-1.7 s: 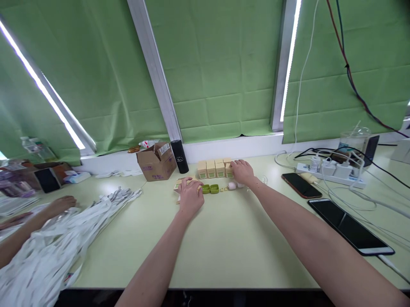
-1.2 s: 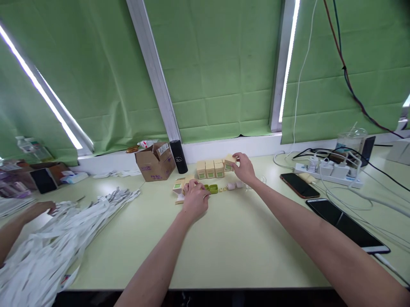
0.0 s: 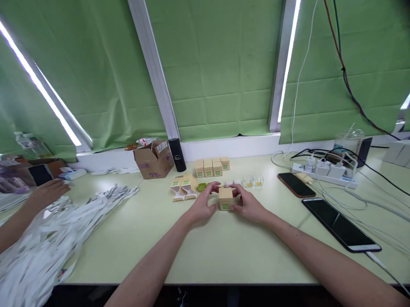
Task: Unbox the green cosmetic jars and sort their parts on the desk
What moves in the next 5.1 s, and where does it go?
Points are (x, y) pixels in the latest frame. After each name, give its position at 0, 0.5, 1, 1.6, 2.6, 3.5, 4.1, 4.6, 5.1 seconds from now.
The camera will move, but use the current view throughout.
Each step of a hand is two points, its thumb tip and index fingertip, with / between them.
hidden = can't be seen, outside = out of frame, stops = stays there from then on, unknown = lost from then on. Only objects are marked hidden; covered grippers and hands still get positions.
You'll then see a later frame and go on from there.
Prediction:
left hand: (216, 206)/(221, 185) (212, 205)/(218, 183) (222, 206)/(220, 186) (225, 200)/(225, 192) (227, 201)/(229, 193) (226, 201)/(228, 189) (224, 200)/(226, 182) (224, 200)/(228, 184) (221, 196)/(224, 181)
right hand: (232, 207)/(229, 189) (239, 198)/(234, 192) (241, 193)/(234, 187) (231, 198)/(229, 184) (233, 203)/(229, 184) (251, 187)/(241, 177) (240, 195)/(227, 186) (231, 194)/(229, 194) (237, 185)/(238, 189)

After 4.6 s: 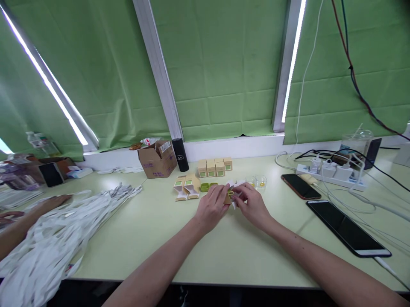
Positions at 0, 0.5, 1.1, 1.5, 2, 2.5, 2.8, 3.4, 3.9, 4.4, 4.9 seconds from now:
small tan carton with green label: (228, 196) (226, 192) (220, 183) (234, 191) (221, 184) (219, 182) (211, 180) (212, 184) (213, 184) (215, 185) (217, 183)
green-lidded cosmetic jar with white inner cup: (231, 194) (234, 190) (240, 194) (229, 218) (239, 202) (241, 207) (237, 196) (237, 197) (236, 198) stops
clear outer jar shell: hidden hidden (237, 198) (228, 226) (232, 212) (235, 202) (236, 204) (236, 204) (235, 206) stops
left hand: (226, 200)/(231, 185) (224, 196)/(227, 181) (214, 190)/(215, 174) (225, 200)/(232, 186) (215, 191)/(218, 175) (214, 190)/(215, 173) (212, 186)/(204, 170) (211, 183)/(210, 176) (209, 183)/(211, 177) (210, 184)/(213, 177) (215, 184)/(212, 176)
right hand: (233, 195)/(231, 194) (240, 186)/(241, 189) (245, 186)/(246, 190) (227, 206)/(232, 209) (239, 193)/(240, 197) (242, 199)/(241, 202) (239, 189)/(237, 192) (239, 191)/(235, 196) (239, 193)/(236, 198) (240, 192)/(234, 192) (225, 190)/(226, 180)

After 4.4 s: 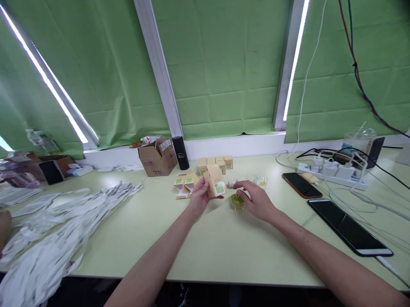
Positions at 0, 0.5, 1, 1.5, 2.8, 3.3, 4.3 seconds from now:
small tan carton with green label: (215, 183) (217, 181) (227, 174) (232, 172) (226, 174) (229, 176) (230, 177)
left hand: (210, 183)/(213, 175) (215, 182)/(212, 175) (219, 182)/(216, 172) (231, 182)/(224, 168) (226, 190)/(220, 173) stops
right hand: (240, 191)/(234, 190) (225, 188)/(226, 178) (234, 178)/(232, 173) (239, 175)/(236, 170) (235, 180)/(237, 178) (233, 181)/(239, 179) (235, 178)/(241, 178)

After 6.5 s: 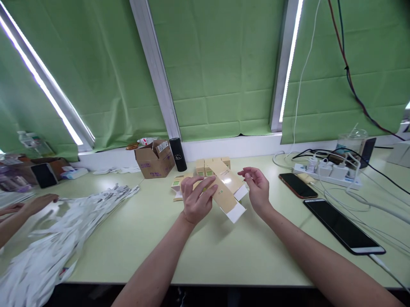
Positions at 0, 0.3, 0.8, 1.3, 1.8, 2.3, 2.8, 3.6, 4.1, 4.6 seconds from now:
small tan carton with green label: (224, 189) (224, 188) (192, 183) (184, 213) (185, 211) (184, 207) stops
green-lidded cosmetic jar with white inner cup: (235, 201) (235, 201) (235, 201) (235, 201) (235, 201) (235, 201) (235, 199) (233, 184) (233, 185) (226, 188)
clear outer jar shell: (235, 208) (235, 208) (235, 208) (235, 208) (235, 208) (235, 208) (236, 207) (234, 190) (234, 193) (231, 191)
left hand: (211, 188)/(216, 190) (212, 188)/(214, 188) (191, 190)/(183, 186) (182, 213)/(172, 212) (180, 210)/(172, 208) (207, 204)/(207, 192) (233, 208)/(237, 190) (222, 183)/(220, 179) (228, 187)/(224, 184) (232, 194)/(226, 181)
right hand: (246, 173)/(244, 171) (248, 174)/(246, 174) (243, 177)/(242, 177) (242, 178)/(240, 179) (242, 178)/(240, 180) (244, 177)/(242, 181) (239, 183)/(239, 189) (238, 186)/(231, 188) (239, 186)/(232, 187) (226, 196)/(234, 181)

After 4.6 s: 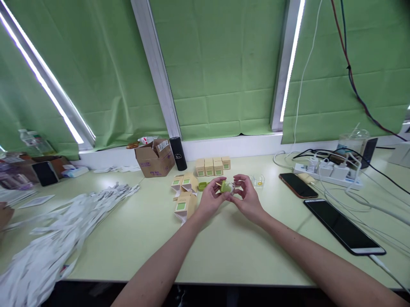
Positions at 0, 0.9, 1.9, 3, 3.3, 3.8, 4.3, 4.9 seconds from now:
green-lidded cosmetic jar with white inner cup: (225, 188) (228, 184) (224, 189) (211, 180) stops
clear outer jar shell: (231, 190) (230, 190) (229, 193) (240, 179) (254, 175) (262, 184) (262, 187) (259, 188)
left hand: (232, 193)/(226, 180) (224, 187)/(224, 180) (221, 184)/(219, 190) (210, 178)/(208, 180) stops
right hand: (226, 195)/(234, 180) (231, 192)/(232, 181) (228, 193)/(227, 188) (241, 184)/(242, 169) (259, 176)/(256, 177) (273, 187)/(267, 188) (273, 189)/(267, 190) (263, 192)/(254, 183)

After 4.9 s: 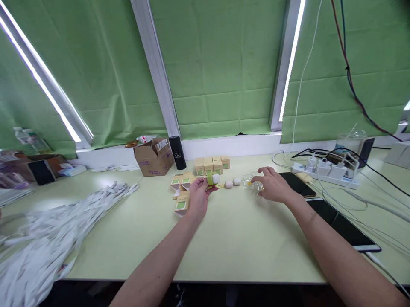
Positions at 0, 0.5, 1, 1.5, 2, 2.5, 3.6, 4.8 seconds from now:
green-lidded cosmetic jar with white inner cup: (212, 180) (212, 180) (221, 185) (228, 184) (226, 183) (227, 185) stops
left hand: (210, 177)/(208, 180) (211, 177)/(209, 180) (220, 183)/(217, 187) (223, 190)/(221, 176) (225, 183)/(226, 177) (230, 193)/(226, 180) stops
right hand: (262, 191)/(253, 182) (257, 191)/(251, 182) (226, 196)/(226, 177) (229, 190)/(231, 177) (239, 182)/(233, 179) (231, 189)/(228, 180) (233, 192)/(225, 183) (232, 187)/(229, 182)

